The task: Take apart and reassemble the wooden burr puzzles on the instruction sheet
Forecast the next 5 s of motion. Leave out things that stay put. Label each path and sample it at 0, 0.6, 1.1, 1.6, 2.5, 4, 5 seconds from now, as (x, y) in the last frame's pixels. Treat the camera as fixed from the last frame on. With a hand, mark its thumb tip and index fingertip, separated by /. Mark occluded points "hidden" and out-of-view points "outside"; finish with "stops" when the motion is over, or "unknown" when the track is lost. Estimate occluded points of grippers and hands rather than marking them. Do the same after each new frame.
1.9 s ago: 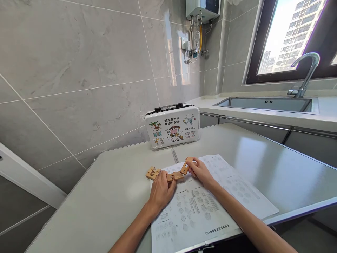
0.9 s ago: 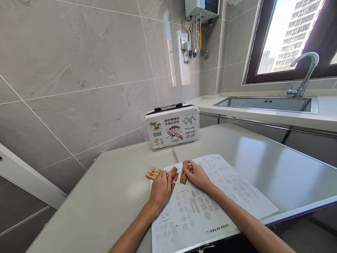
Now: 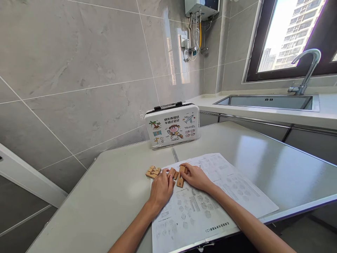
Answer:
brown slotted wooden slat: (181, 177) (181, 180) (176, 181) hidden hidden (172, 177) (172, 177)
brown notched wooden slat: (172, 173) (172, 174) hidden hidden hidden (162, 176) (162, 176)
brown C-shaped wooden slat: (175, 176) (173, 179) hidden hidden hidden (165, 179) (165, 179)
left hand: (170, 176)/(170, 173) (176, 178)/(172, 174) (181, 183)/(180, 171) (175, 182)/(182, 173) (169, 181)/(176, 174) (181, 194)/(186, 196) (181, 194)/(187, 196)
right hand: (182, 172)/(180, 169) (181, 174)/(179, 171) (180, 175)/(176, 172) (180, 173)/(177, 171) (182, 174)/(177, 172) (182, 174)/(178, 176) (183, 174)/(179, 176)

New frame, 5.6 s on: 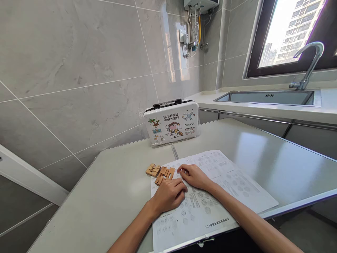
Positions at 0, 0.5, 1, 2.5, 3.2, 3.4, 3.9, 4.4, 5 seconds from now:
light wooden burr puzzle: (153, 170) (154, 168) (154, 167) (157, 165) (176, 175) (177, 173) (179, 173) (172, 170) (174, 171)
left hand: (181, 191)/(186, 193) (168, 170)/(168, 167) (159, 166)/(154, 162) (162, 166)/(156, 157) (184, 184)/(178, 163) (180, 179)/(177, 161) (180, 180)/(180, 163) (179, 177)/(170, 160) (180, 178)/(174, 162)
right hand: (182, 172)/(178, 174) (182, 172)/(178, 174) (182, 171)/(178, 174) (179, 170)/(177, 172) (180, 173)/(175, 176) (180, 172)/(175, 176) (180, 168)/(176, 171) (182, 159)/(182, 164) (182, 165)/(184, 168)

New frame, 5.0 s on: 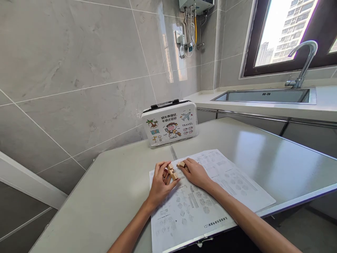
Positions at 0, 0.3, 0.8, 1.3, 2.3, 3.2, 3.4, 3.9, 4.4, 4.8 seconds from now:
light notched wooden bar: (182, 164) (181, 165) (185, 158) (176, 161) (173, 169) (168, 167) stops
light notched wooden bar: hidden hidden (182, 168) (182, 168) hidden (182, 167) (182, 167) (183, 168) (175, 168) (174, 174)
left hand: (178, 179)/(173, 163) (177, 179)/(172, 163) (179, 178)/(169, 160) (178, 178)/(168, 161) (180, 181)/(170, 163) (176, 175)/(166, 163) (176, 175)/(166, 163) (176, 174)/(165, 163) (175, 175)/(167, 163) (175, 178)/(170, 165)
right hand: (181, 166)/(183, 169) (180, 168)/(182, 170) (185, 154)/(183, 160) (182, 158)/(175, 162) (176, 171)/(177, 166) (181, 169)/(182, 167) (182, 168)/(183, 168) (181, 169)/(185, 169) (177, 170)/(176, 174) (176, 171)/(178, 170)

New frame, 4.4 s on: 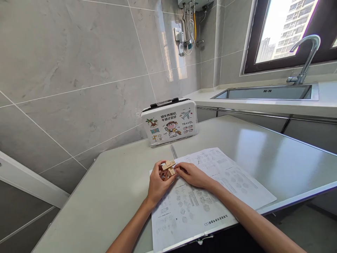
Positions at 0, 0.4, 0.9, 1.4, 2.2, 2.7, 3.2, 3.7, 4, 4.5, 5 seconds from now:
light wooden burr puzzle: (170, 167) (170, 169) (171, 169) (171, 168) (175, 164) (201, 150) (210, 151) stops
brown slotted wooden slat: hidden hidden hidden hidden (169, 173) (169, 173) (169, 173) (175, 177) (176, 176) (178, 164) (175, 163)
brown notched wooden slat: hidden hidden hidden hidden hidden (163, 173) (164, 172) (164, 172) (166, 172) (165, 164) (170, 174)
left hand: (176, 174)/(167, 162) (175, 176)/(170, 164) (178, 178)/(173, 165) (177, 176)/(167, 162) (175, 174)/(166, 159) (172, 175)/(163, 165) (172, 174)/(165, 164) (165, 171)/(163, 171) (164, 170)/(162, 177) (162, 164)/(164, 172) (170, 170)/(173, 176)
right hand: (177, 169)/(176, 172) (176, 170)/(178, 169) (175, 172)/(178, 172) (176, 165)/(175, 168) (180, 158)/(182, 168) (198, 147)/(199, 153) (199, 147)/(201, 153) (176, 181)/(174, 170) (176, 187)/(173, 168) (177, 168)/(177, 158) (181, 167)/(177, 158)

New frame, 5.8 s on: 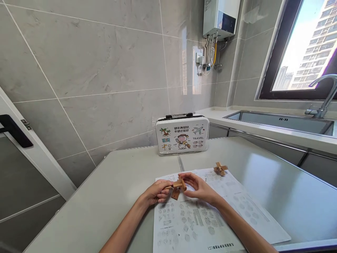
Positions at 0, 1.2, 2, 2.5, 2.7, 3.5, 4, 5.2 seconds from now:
brown slotted wooden slat: (183, 184) (179, 187) (180, 188) (180, 188) (180, 189) (165, 168) (167, 168) (170, 170)
brown notched wooden slat: (177, 185) (182, 187) (183, 187) (183, 187) (183, 187) (165, 170) (167, 171) (170, 173)
brown C-shaped wooden slat: (175, 194) (175, 194) (175, 194) (175, 194) (175, 194) (170, 191) (172, 193) (190, 173)
left hand: (175, 184)/(167, 188) (179, 186)/(175, 192) (179, 186)/(173, 193) (179, 188)/(171, 194) (180, 188)/(171, 194) (165, 170)/(167, 175) (168, 172)/(172, 174) (171, 174)/(175, 173)
right hand: (184, 194)/(181, 178) (184, 203)/(179, 183) (184, 202)/(179, 182) (184, 202)/(179, 183) (184, 202)/(179, 183) (179, 199)/(178, 180) (181, 200)/(177, 185) (197, 168)/(196, 171)

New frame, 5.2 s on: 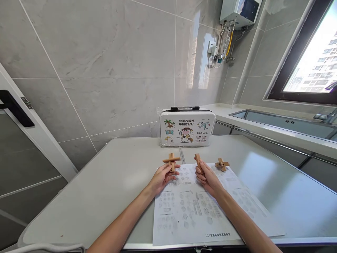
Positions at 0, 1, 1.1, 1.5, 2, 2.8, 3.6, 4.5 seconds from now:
brown slotted wooden slat: (172, 160) (178, 166) (178, 166) (179, 167) (178, 166) (183, 165) (182, 167) (207, 158)
brown notched wooden slat: (172, 163) (180, 173) (180, 173) (180, 173) (180, 172) (183, 170) (183, 170) (207, 159)
brown C-shaped wooden slat: (199, 163) (186, 165) (186, 165) (186, 166) (184, 165) (184, 163) (182, 165) (206, 158)
left hand: (173, 164)/(177, 164) (181, 172)/(183, 175) (181, 172)/(183, 175) (181, 172)/(182, 177) (180, 172)/(182, 176) (183, 174)/(184, 179) (180, 173)/(181, 178) (167, 158)/(167, 166)
right hand: (199, 160)/(198, 164) (190, 169)/(183, 164) (190, 168)/(183, 164) (192, 168)/(184, 166) (191, 168)/(186, 169) (190, 168)/(185, 169) (187, 172)/(183, 175) (202, 159)/(205, 162)

